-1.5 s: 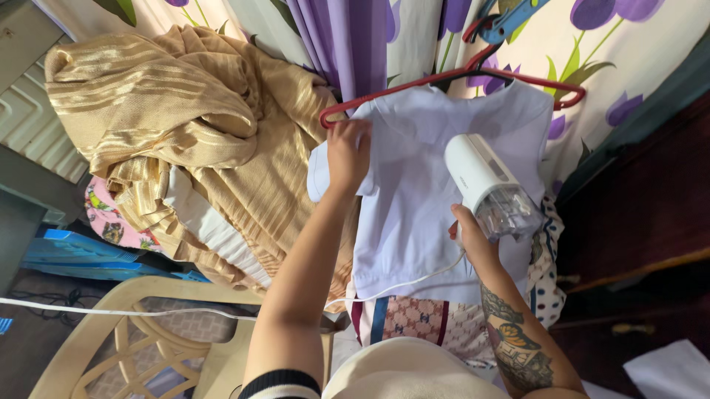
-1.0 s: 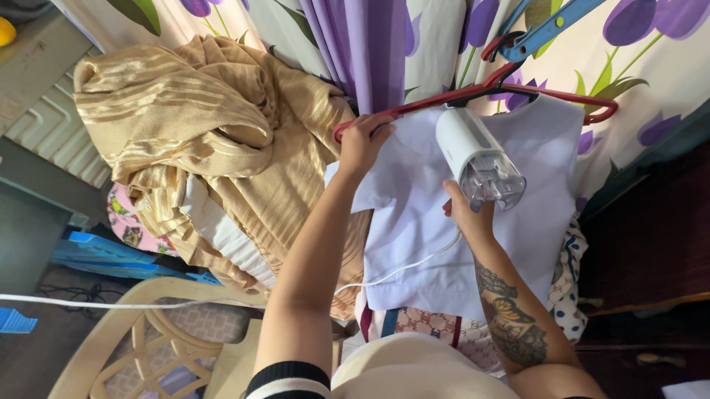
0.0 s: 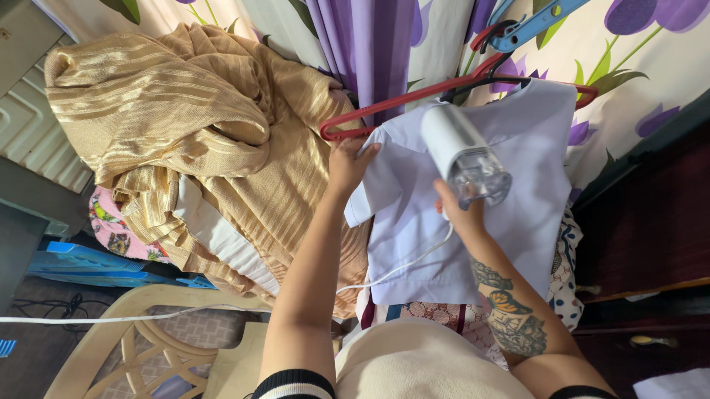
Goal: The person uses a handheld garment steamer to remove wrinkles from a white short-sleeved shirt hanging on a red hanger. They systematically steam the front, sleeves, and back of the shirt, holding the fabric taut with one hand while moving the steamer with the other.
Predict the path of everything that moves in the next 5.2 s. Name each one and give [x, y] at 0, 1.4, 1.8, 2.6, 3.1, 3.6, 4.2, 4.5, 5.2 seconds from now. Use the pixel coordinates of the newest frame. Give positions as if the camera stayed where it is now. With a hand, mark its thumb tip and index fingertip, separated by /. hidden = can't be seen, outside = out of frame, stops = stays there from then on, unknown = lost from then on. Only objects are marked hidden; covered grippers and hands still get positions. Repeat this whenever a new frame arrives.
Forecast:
white handheld garment steamer: [463, 157] [432, 170] [411, 161] [429, 170] [443, 156] [511, 137] [526, 142] [460, 168] [460, 178]
left hand: [379, 146]/[371, 144] [315, 183]/[306, 184] [309, 180]/[303, 183] [291, 170]/[294, 170] [349, 169]/[342, 165] [416, 130]/[409, 133] [413, 138]/[412, 144] [411, 139]/[410, 144] [399, 155]/[396, 144]
right hand: [437, 182]/[442, 186] [431, 196]/[429, 188] [417, 188]/[414, 182] [424, 194]/[423, 191] [419, 181]/[427, 183] [476, 158]/[477, 162] [493, 165]/[496, 164] [448, 191]/[449, 195] [449, 193]/[445, 197]

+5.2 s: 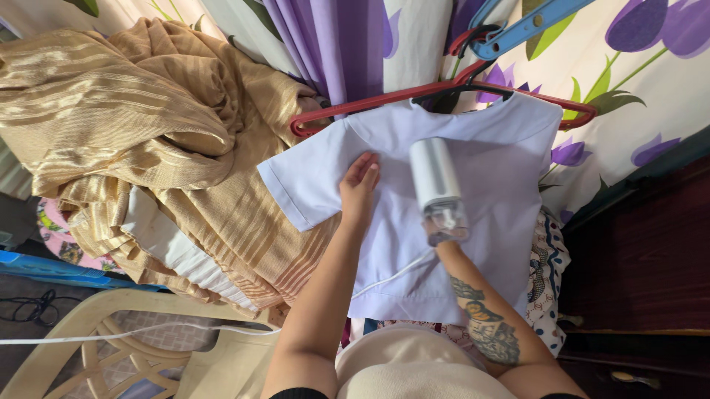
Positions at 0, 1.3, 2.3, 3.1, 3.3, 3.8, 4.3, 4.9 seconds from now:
white handheld garment steamer: [438, 188] [454, 182] [494, 167] [540, 150] [557, 157] [516, 167] [410, 178] [360, 180]
left hand: [372, 167]/[370, 155] [357, 181]/[358, 172] [447, 151]/[444, 162] [433, 157]/[430, 168] [431, 158]/[428, 165] [371, 164]/[364, 156] [291, 189]/[280, 173] [268, 195]/[274, 197]
right hand: [427, 204]/[424, 208] [440, 209]/[440, 201] [470, 190]/[471, 192] [506, 173]/[504, 179] [522, 172]/[516, 179] [486, 188]/[488, 185] [394, 206]/[398, 205] [340, 210]/[345, 212]

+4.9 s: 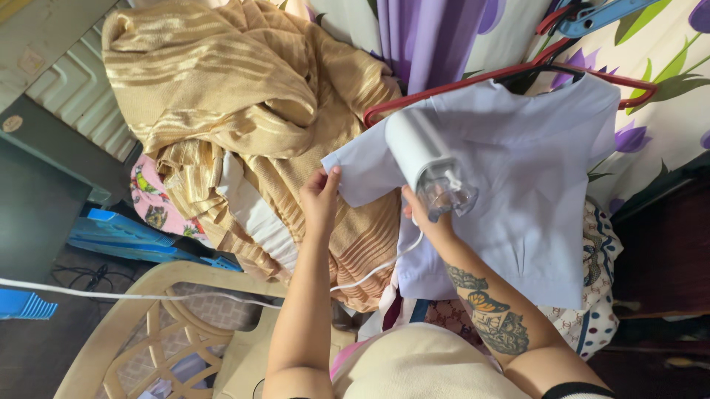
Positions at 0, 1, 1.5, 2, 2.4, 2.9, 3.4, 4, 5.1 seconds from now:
white handheld garment steamer: [428, 161] [429, 161] [385, 193] [384, 193] [377, 180] [437, 163] [442, 172] [432, 179] [427, 196]
left hand: [337, 169]/[341, 172] [328, 174]/[333, 170] [321, 171]/[325, 167] [321, 171]/[323, 169] [331, 178]/[323, 161] [333, 176]/[337, 168] [348, 183]/[335, 162] [344, 195]/[331, 159] [347, 201]/[338, 172]
right hand: [405, 189]/[409, 193] [409, 192]/[414, 197] [389, 222]/[392, 206] [386, 230]/[382, 216] [373, 215]/[376, 213] [412, 190]/[416, 197] [417, 195]/[421, 202] [409, 204]/[413, 212] [408, 221]/[411, 227]

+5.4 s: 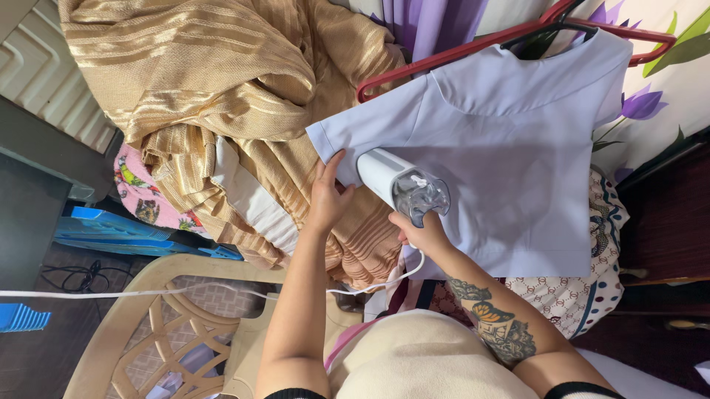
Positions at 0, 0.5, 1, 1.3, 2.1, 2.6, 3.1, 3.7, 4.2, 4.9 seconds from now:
white handheld garment steamer: [403, 185] [400, 189] [408, 187] [441, 160] [497, 138] [525, 137] [557, 115] [482, 111] [473, 109] [459, 155]
left hand: [353, 189]/[342, 152] [356, 189]/[344, 151] [357, 191]/[343, 151] [356, 193]/[343, 152] [358, 179]/[346, 141] [481, 121]/[483, 114] outside [409, 171]/[379, 169] [415, 176]/[410, 183] [426, 207]/[426, 206]
right hand: [392, 217]/[398, 220] [391, 223]/[397, 223] [396, 219]/[402, 221] [420, 186]/[425, 193] [465, 159]/[467, 161] [490, 154]/[491, 159] [514, 137]/[510, 145] [457, 141]/[459, 150] [447, 136]/[452, 144] [441, 184]/[441, 189]

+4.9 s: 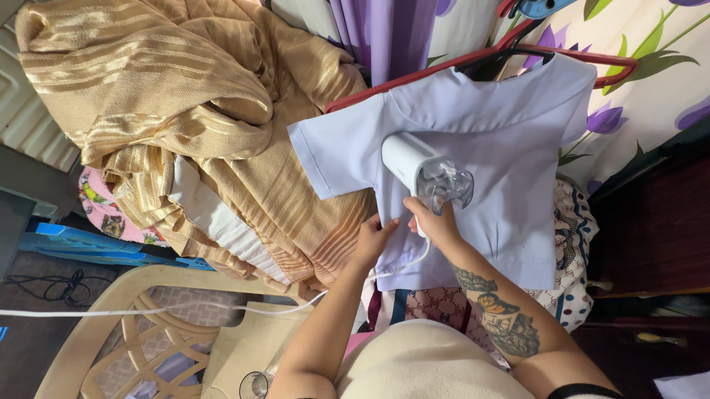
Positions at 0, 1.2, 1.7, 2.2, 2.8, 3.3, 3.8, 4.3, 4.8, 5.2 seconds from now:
white handheld garment steamer: [426, 171] [450, 173] [456, 167] [481, 165] [500, 178] [489, 193] [491, 211] [587, 233] [631, 226] [649, 250]
white short-sleeved shirt: [468, 175] [464, 168] [461, 168] [453, 168] [470, 169] [470, 169] [467, 168] [522, 181] [542, 199] [578, 207]
left hand: [397, 220]/[398, 219] [392, 227]/[386, 223] [385, 228]/[376, 225] [378, 225]/[369, 228] [503, 241]/[472, 208] [491, 220]/[485, 210] [500, 227]/[497, 221] [620, 267]/[598, 260] [664, 262]/[629, 249] [680, 291]/[650, 291]
right hand: [408, 200]/[410, 204] [429, 197]/[433, 204] [438, 192]/[439, 200] [462, 188]/[463, 191] [480, 205]/[480, 214] [569, 154]/[568, 149] [605, 149]/[610, 140] outside outside outside

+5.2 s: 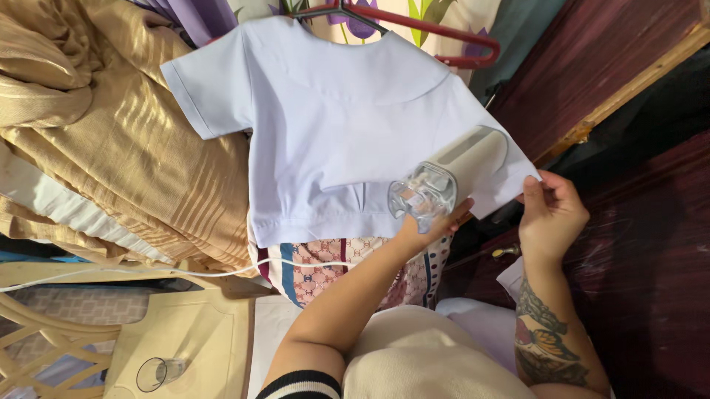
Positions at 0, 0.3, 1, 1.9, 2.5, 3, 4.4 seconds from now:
white handheld garment steamer: [448, 176] [426, 144] [422, 192] [402, 198] [446, 201] [411, 157] [371, 155]
white short-sleeved shirt: [341, 133] [342, 133] [349, 137] [350, 136] [351, 134] [361, 134] [364, 135]
left hand: [469, 205]/[459, 214] [450, 172]/[438, 194] [446, 213]/[442, 225] [425, 216]/[422, 227] [459, 213]/[457, 217] [436, 181]/[425, 199] [388, 178]/[389, 176]
right hand: [529, 175]/[534, 172] [526, 185]/[529, 182] [536, 195]/[536, 193] [548, 197]/[549, 196] [542, 198]/[545, 197] [546, 203]/[546, 201] [519, 215]/[527, 210]

